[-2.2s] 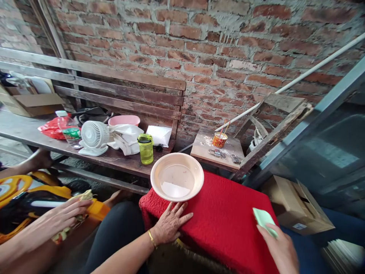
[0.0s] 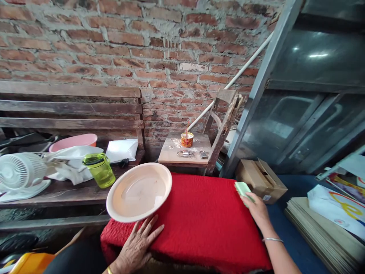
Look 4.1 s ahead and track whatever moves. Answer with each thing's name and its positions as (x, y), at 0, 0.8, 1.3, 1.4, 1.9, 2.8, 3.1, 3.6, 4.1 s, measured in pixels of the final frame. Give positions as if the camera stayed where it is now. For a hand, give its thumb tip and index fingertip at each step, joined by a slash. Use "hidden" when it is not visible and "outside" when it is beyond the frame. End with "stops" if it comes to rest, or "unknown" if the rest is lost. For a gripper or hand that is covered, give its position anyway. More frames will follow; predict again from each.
light green scrub brush: (244, 191) (243, 190) (242, 189) (221, 187) (179, 176) (188, 196) (192, 203) (252, 204) (202, 199)
left hand: (142, 247)/(162, 225) (140, 248)/(160, 226) (144, 253)/(163, 225) (144, 254)/(164, 225) (149, 255)/(166, 225) (148, 251)/(165, 224) (146, 251)/(165, 224) (148, 251)/(166, 223) (148, 246)/(165, 224)

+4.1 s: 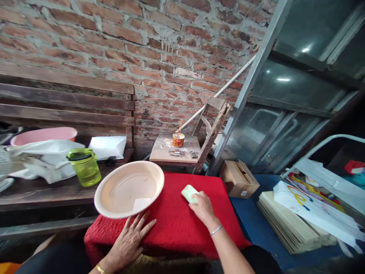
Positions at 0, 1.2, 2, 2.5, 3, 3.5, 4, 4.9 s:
light green scrub brush: (190, 195) (231, 204) (230, 201) (224, 215) (255, 238) (166, 241) (231, 237) hidden
left hand: (135, 244)/(153, 221) (135, 248)/(154, 220) (137, 248)/(154, 219) (142, 247)/(156, 218) (143, 247)/(156, 219) (142, 249)/(156, 218) (137, 248)/(148, 223) (122, 229)/(129, 227)
right hand: (193, 205)/(192, 199) (230, 211)/(231, 209) (229, 206)/(231, 205) (223, 225)/(223, 220) (254, 245)/(255, 240) (174, 254)/(168, 244) (235, 251)/(233, 242) unknown

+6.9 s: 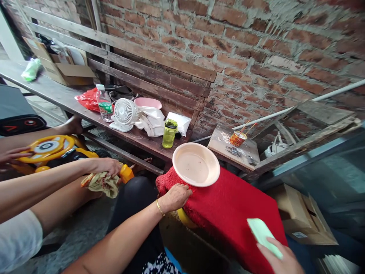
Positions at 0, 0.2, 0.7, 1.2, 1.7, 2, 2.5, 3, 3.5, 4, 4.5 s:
light green scrub brush: (265, 237) (213, 213) (258, 238) (218, 200) (235, 204) (241, 209) (236, 205) (270, 225) (244, 200) (228, 185) (292, 227)
left hand: (188, 196)/(189, 198) (193, 201)/(200, 200) (200, 204)/(204, 199) (200, 203)/(203, 196) (201, 204)/(204, 196) (201, 204)/(203, 197) (201, 204)/(204, 196) (202, 205)/(205, 197) (201, 205)/(204, 197) stops
right hand: (264, 242)/(263, 242) (215, 222)/(214, 215) (256, 242)/(257, 237) (218, 207)/(218, 199) (232, 210)/(233, 205) (239, 214)/(240, 209) (235, 211)/(235, 205) (264, 219)/(264, 220) (242, 204)/(243, 202) (225, 190)/(227, 187) (287, 224)/(289, 229)

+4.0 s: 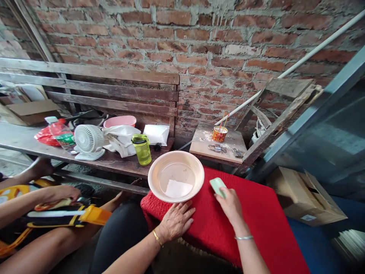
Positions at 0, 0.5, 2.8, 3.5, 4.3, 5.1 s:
light green scrub brush: (219, 187) (295, 214) (286, 203) (309, 219) (301, 229) (303, 227)
right hand: (217, 194)/(218, 189) (288, 213)/(293, 217) (274, 204)/(274, 202) (305, 218)/(302, 217) (304, 233)/(297, 227) (303, 232)/(302, 229)

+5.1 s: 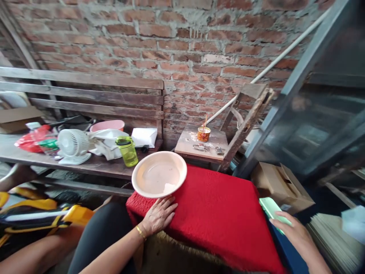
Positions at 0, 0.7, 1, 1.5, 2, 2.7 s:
light green scrub brush: (274, 212) (194, 169) (260, 190) (196, 183) (286, 217) (253, 211)
right hand: (273, 216)/(274, 215) (196, 176)/(196, 171) (258, 194)/(259, 192) (198, 192)/(198, 186) (278, 216)/(279, 218) (255, 221)/(254, 214)

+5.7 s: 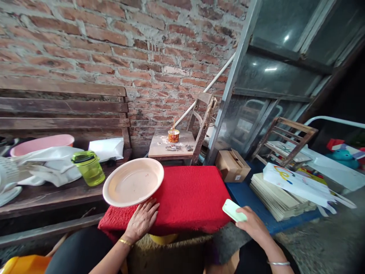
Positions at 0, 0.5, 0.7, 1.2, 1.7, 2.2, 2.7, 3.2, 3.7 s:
light green scrub brush: (234, 212) (233, 203) (232, 200) (231, 192) (189, 197) (203, 190) (204, 186) (171, 191) (236, 185)

